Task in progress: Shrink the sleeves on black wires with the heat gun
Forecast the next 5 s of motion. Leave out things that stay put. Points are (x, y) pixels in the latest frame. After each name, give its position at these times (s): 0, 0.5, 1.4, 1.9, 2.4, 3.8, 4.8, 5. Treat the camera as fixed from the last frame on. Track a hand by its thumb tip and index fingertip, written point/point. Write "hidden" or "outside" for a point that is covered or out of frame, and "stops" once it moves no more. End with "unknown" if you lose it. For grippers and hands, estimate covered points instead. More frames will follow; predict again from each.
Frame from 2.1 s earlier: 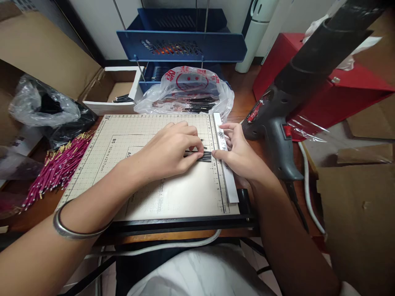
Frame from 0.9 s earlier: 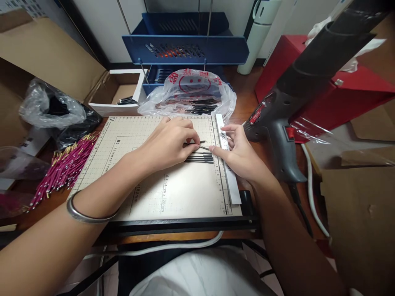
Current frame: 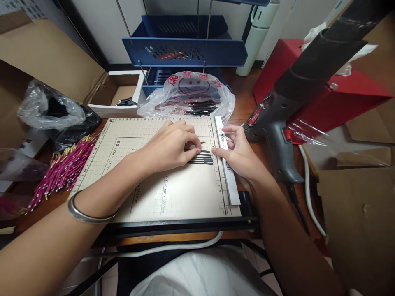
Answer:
sleeved black wire: (202, 142) (203, 143) (204, 146) (201, 143) (202, 146) (205, 150) stops
left hand: (197, 149)/(197, 153) (200, 150)/(200, 153) (200, 143)/(204, 146) (198, 138)/(202, 143) (198, 144)/(201, 146) (198, 148)/(200, 154) (204, 149)/(201, 150) (202, 149)/(202, 152)
right hand: (211, 150)/(223, 132) (212, 152)/(223, 132) (213, 140)/(223, 126) (207, 141)/(205, 140) (209, 148)/(207, 148) (212, 151)/(217, 127) (210, 150)/(218, 123) (212, 149)/(220, 123)

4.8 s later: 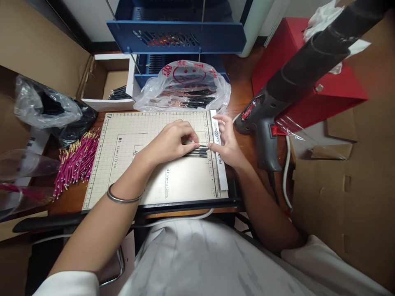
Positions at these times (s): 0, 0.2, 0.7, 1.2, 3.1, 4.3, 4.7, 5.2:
left hand: (199, 145)/(197, 145) (198, 144)/(198, 147) (199, 144)/(199, 147) (200, 145)/(200, 147) (200, 145)/(198, 148) (203, 167)/(203, 144) (206, 166)/(202, 144) (215, 168)/(209, 145)
right hand: (205, 145)/(213, 119) (206, 145)/(214, 120) (207, 144)/(215, 119) (207, 147)/(214, 121) (205, 146)/(214, 121) (206, 169)/(201, 143) (216, 162)/(220, 131) (217, 155)/(213, 134)

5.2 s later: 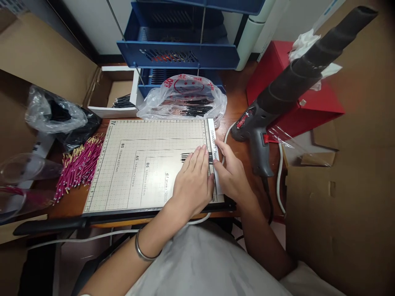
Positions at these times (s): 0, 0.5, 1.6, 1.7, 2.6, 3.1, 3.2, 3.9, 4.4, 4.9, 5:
row of sleeved black wires: (189, 156) (187, 157) (187, 158) (187, 157) (199, 160) stops
sleeved black wire: hidden hidden hidden hidden (202, 153) (204, 147) (204, 145) (200, 145) stops
left hand: (212, 173)/(207, 151) (211, 172)/(207, 151) (211, 171)/(212, 149) (211, 172)/(212, 149) (196, 149)/(198, 149) (197, 145)/(201, 149) (197, 144)/(201, 148) (193, 144)/(198, 148) (193, 141)/(196, 144) (196, 146)/(197, 144) (196, 146)/(196, 146)
right hand: (214, 161)/(211, 141) (212, 169)/(205, 155) (219, 157)/(217, 140) (220, 155)/(217, 140) (209, 150)/(212, 132) (208, 136)/(209, 118) (206, 137)/(207, 116) (204, 144)/(210, 119) (206, 145)/(209, 119) (202, 143)/(209, 119) (201, 142)/(209, 119)

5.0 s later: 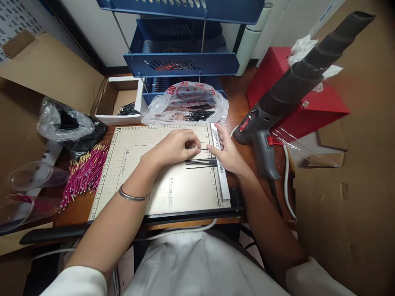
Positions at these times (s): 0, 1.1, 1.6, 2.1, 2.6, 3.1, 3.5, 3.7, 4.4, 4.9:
left hand: (199, 150)/(199, 150) (190, 148)/(197, 151) (194, 144)/(198, 146) (201, 148)/(200, 150) (201, 148)/(201, 150) (199, 144)/(200, 147) (199, 143)/(201, 146) (200, 143)/(201, 146) (201, 144)/(201, 145) (204, 156)/(206, 161)

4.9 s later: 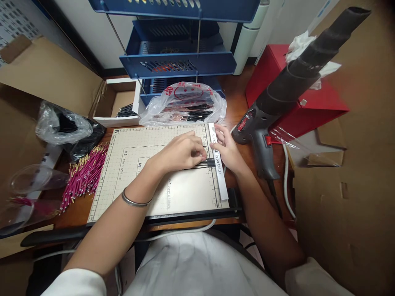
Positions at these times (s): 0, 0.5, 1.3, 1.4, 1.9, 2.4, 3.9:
sleeved black wire: (207, 160) (200, 153) (199, 152) (199, 152) (199, 152) (202, 152) (203, 150)
left hand: (202, 156)/(204, 161) (195, 150)/(195, 155) (196, 145)/(197, 148) (197, 145)/(197, 148) (197, 145)/(197, 148) (197, 151)/(197, 154) (197, 148)/(198, 152)

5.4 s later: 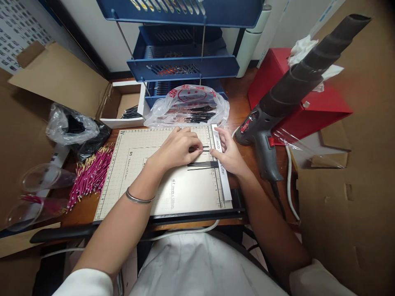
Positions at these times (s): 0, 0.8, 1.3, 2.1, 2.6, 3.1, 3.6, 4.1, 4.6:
sleeved black wire: hidden (209, 161) (207, 158) (206, 155) stops
sleeved black wire: hidden hidden hidden hidden hidden hidden (209, 163) (198, 162) (198, 162)
left hand: (200, 150)/(199, 154) (208, 158)/(206, 161) (201, 156)/(201, 161) (200, 154)/(200, 158) (200, 153)/(199, 158) (202, 154)/(201, 158) (208, 161)/(206, 166) (200, 150)/(199, 153) (197, 142)/(199, 144)
right hand: (208, 151)/(212, 128) (211, 152)/(216, 127) (212, 156)/(214, 128) (210, 157)/(213, 128) (208, 155)/(213, 128) (210, 154)/(213, 127) (212, 156)/(214, 127) (210, 151)/(214, 128) (212, 135)/(214, 114)

